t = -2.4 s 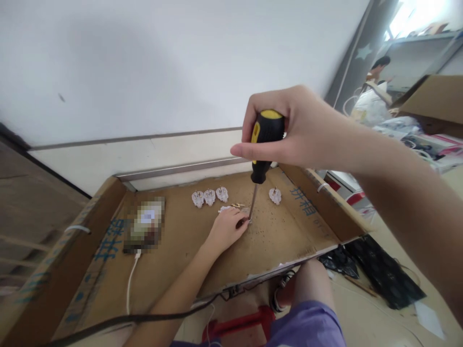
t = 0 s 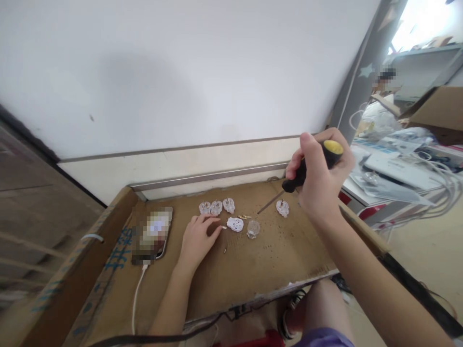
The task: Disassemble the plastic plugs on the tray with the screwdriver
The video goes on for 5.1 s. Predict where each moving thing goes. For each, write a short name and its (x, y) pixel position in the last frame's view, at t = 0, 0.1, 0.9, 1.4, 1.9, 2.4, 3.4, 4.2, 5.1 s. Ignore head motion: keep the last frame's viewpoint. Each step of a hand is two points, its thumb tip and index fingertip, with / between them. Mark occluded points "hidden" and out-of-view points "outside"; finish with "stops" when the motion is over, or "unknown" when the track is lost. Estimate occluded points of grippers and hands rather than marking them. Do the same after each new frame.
black and yellow screwdriver: (298, 179) (293, 183) (291, 236) (293, 229) stops
small brass plug pin: (224, 227) (223, 227) (225, 221) (240, 217) (242, 217) (241, 217) (242, 216) stops
left hand: (219, 226)/(221, 223) (218, 226)/(219, 225) (223, 225)/(225, 221) (237, 213)/(238, 211) (237, 214)/(236, 216) (237, 214)/(236, 216) (235, 216)/(236, 217) (132, 299)/(152, 276) unknown
right hand: (304, 136)/(309, 157) (300, 139)/(304, 160) (297, 249)/(299, 243) (244, 209)/(243, 207) (243, 216)/(246, 213) (242, 216)/(246, 214) (242, 217)/(245, 213) (246, 215)/(245, 216) (247, 215)/(247, 216)

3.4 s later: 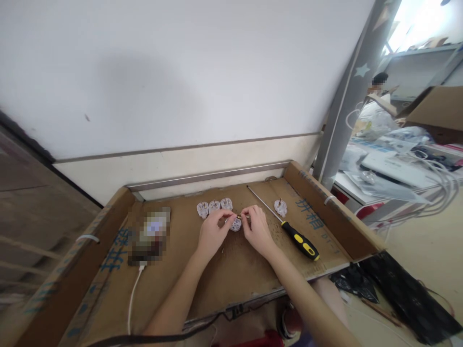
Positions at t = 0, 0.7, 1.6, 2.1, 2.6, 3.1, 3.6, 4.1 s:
left hand: (232, 216)/(234, 217) (128, 301)/(149, 277) unknown
right hand: (239, 217)/(242, 213) (243, 215)/(243, 216) (245, 214)/(244, 216) (252, 216)/(250, 217) (248, 222)/(246, 215) (258, 216)/(256, 211) (254, 218)/(256, 219) (253, 217)/(257, 221)

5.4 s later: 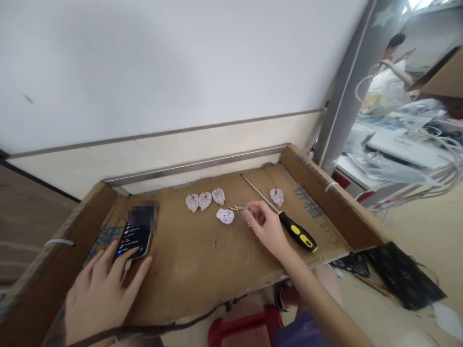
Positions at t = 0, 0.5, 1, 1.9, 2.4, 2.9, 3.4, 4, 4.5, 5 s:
left hand: (137, 269)/(140, 253) (142, 240)/(129, 228) (145, 221)/(124, 207) (142, 238)/(128, 228) (149, 238)/(130, 228) (133, 248)/(114, 237) (140, 237)/(132, 228) (132, 243)/(117, 233) (142, 235)/(130, 220) (229, 216)/(232, 208)

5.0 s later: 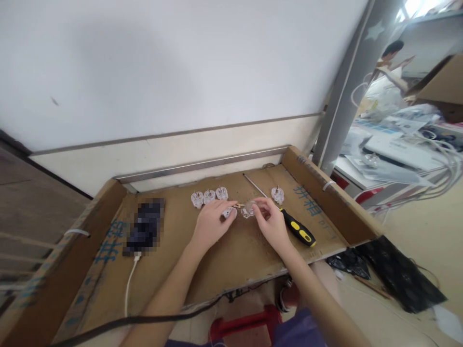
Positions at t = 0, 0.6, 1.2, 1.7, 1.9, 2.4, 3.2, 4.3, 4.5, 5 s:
left hand: (233, 211)/(235, 204) (234, 212)/(235, 210) (233, 205)/(233, 206) (234, 214)/(232, 208) (235, 212)/(233, 210) (241, 211)/(244, 209) (241, 212)/(243, 207) unknown

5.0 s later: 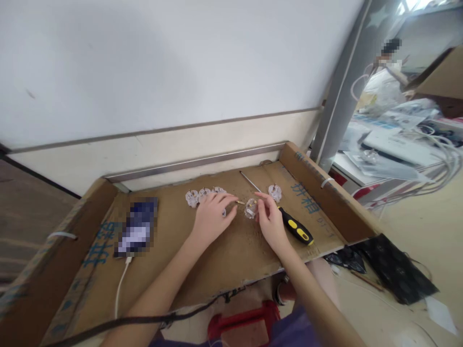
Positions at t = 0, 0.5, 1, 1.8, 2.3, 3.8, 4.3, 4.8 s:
small brass plug pin: (240, 202) (236, 197) (243, 205) (247, 211) (247, 211) hidden hidden hidden
left hand: (233, 206)/(235, 201) (232, 201)/(233, 200) (240, 210)/(242, 207) (244, 214)/(247, 213) (245, 214)/(247, 213) (128, 255)/(123, 246) (143, 228)/(121, 213) unknown

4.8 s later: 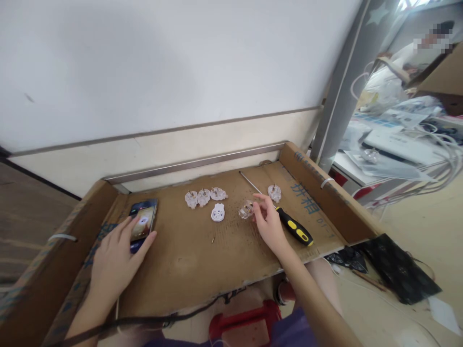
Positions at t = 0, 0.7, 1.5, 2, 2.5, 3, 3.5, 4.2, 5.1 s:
clear plastic plug cover: (246, 209) (246, 210) (246, 210) (245, 211) (231, 206) (225, 202) (229, 206) (229, 205) (224, 214)
right hand: (254, 204)/(253, 198) (254, 205)/(252, 198) (254, 205)/(253, 198) (252, 206)/(250, 198) (239, 198)/(233, 195) (229, 197)/(223, 199) (231, 199)/(229, 200) (231, 201)/(233, 198) (226, 216)/(225, 215)

